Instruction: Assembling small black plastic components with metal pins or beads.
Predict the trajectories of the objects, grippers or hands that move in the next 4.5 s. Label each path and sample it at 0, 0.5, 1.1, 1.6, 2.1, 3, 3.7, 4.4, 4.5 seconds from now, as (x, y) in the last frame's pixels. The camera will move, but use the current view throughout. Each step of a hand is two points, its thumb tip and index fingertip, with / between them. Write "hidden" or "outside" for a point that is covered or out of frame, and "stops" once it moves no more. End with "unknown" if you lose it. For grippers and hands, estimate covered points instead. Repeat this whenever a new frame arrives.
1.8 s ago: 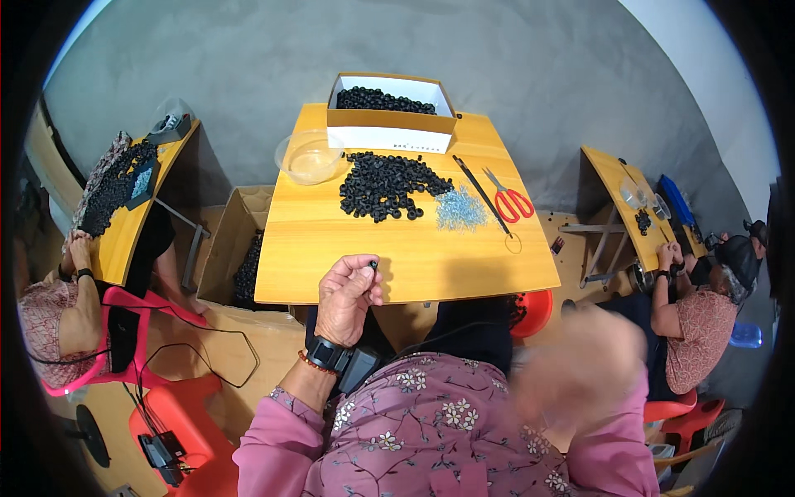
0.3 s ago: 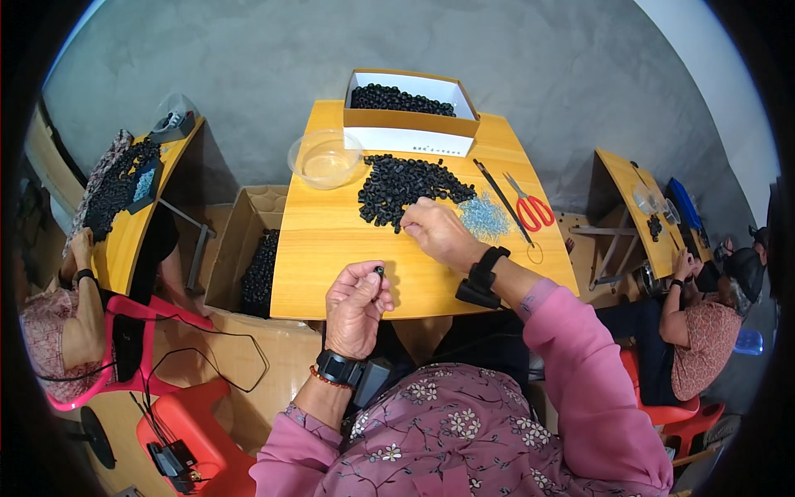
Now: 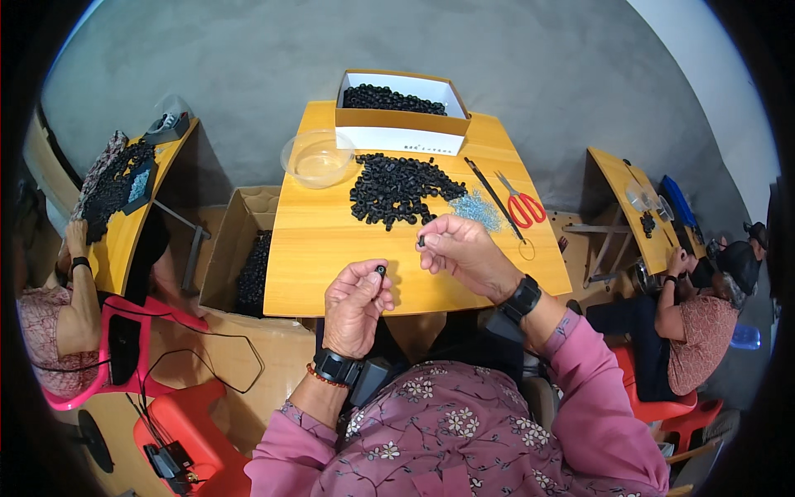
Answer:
black plastic cap: (381, 270) (409, 288) (412, 293) (410, 291) (410, 290) (413, 293) (419, 301) stops
black plastic insert: (421, 241) (437, 273) (420, 286) (419, 287) (418, 286) (415, 290) (422, 299) stops
left hand: (374, 274)/(381, 263) (401, 292)/(406, 281) (409, 298)/(407, 288) (407, 297)/(405, 287) (407, 297)/(405, 287) (410, 301)/(407, 289) (408, 301)/(410, 291) stops
right hand: (430, 238)/(421, 237) (450, 271)/(436, 264) (433, 285)/(422, 277) (434, 287)/(422, 279) (435, 287)/(418, 278) (434, 288)/(417, 282) (435, 296)/(417, 288) stops

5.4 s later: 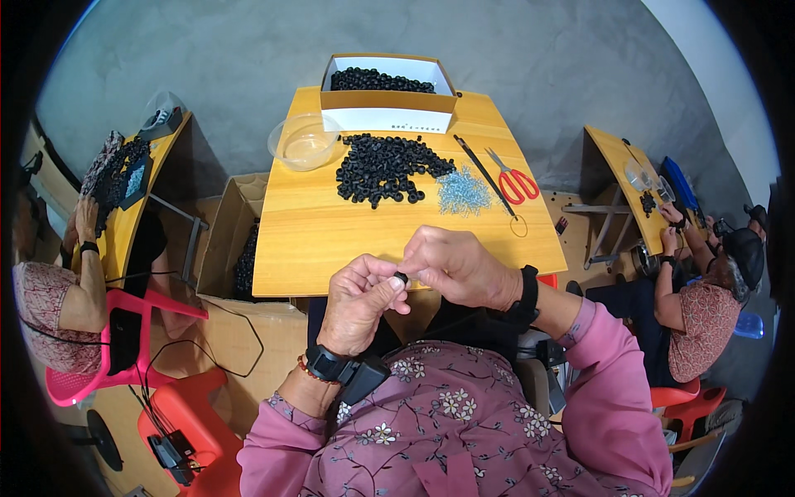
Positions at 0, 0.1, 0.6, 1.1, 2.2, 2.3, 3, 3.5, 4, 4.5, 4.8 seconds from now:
right hand: (418, 273)/(404, 268) (417, 275)/(403, 269) (414, 272)/(397, 263) (400, 296)/(391, 262) (402, 294)/(392, 266) (402, 287)/(393, 256) (408, 288)/(400, 259) (407, 290)/(397, 264) (407, 291)/(399, 267) (407, 296)/(402, 272) (415, 285)/(402, 260)

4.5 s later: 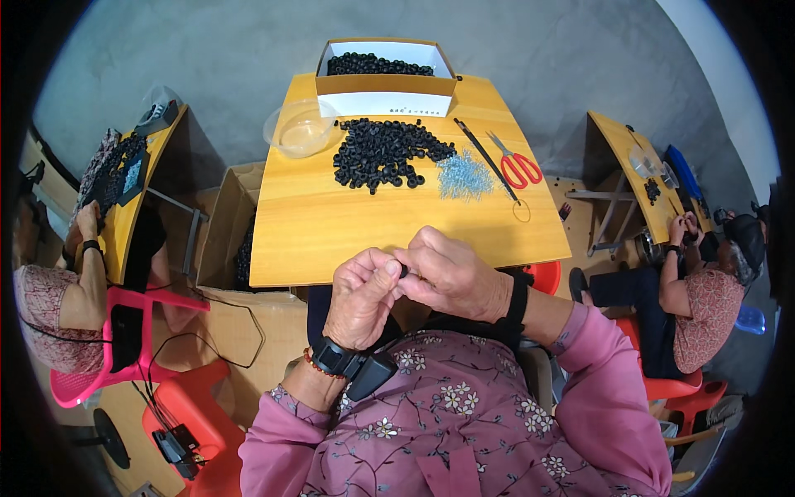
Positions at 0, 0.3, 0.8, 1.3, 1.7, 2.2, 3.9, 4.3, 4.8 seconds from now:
left hand: (390, 264)/(395, 269) (391, 259)/(400, 261) (397, 267)/(406, 268) (390, 263)/(402, 262) (383, 256)/(394, 258) (229, 225)/(210, 223) (390, 260)/(386, 248) (382, 259)/(382, 247) (392, 259)/(387, 245)
right hand: (406, 283)/(400, 258) (414, 272)/(401, 246) (410, 281)/(400, 259) (405, 276)/(400, 260) (403, 277)/(387, 246) (430, 195)/(430, 177) (479, 207)/(474, 199) (476, 207)/(471, 203) (478, 210)/(476, 209)

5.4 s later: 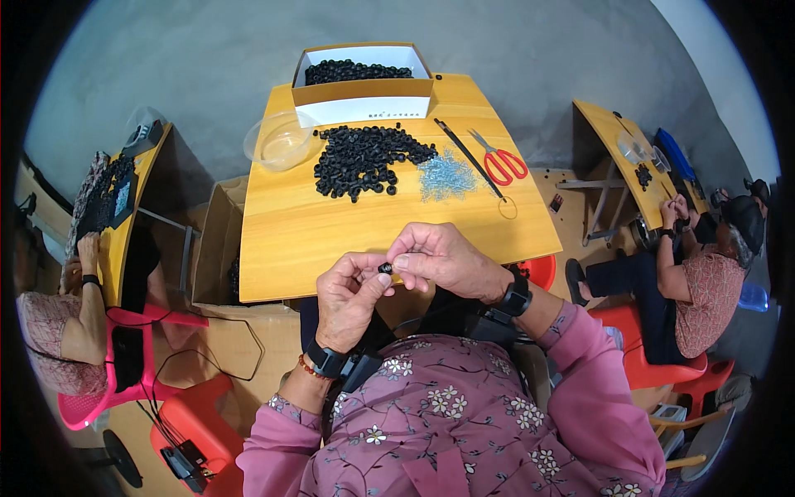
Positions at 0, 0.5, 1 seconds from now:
right hand: (398, 262)/(392, 263) (391, 263)/(392, 264) (396, 278)/(384, 265)

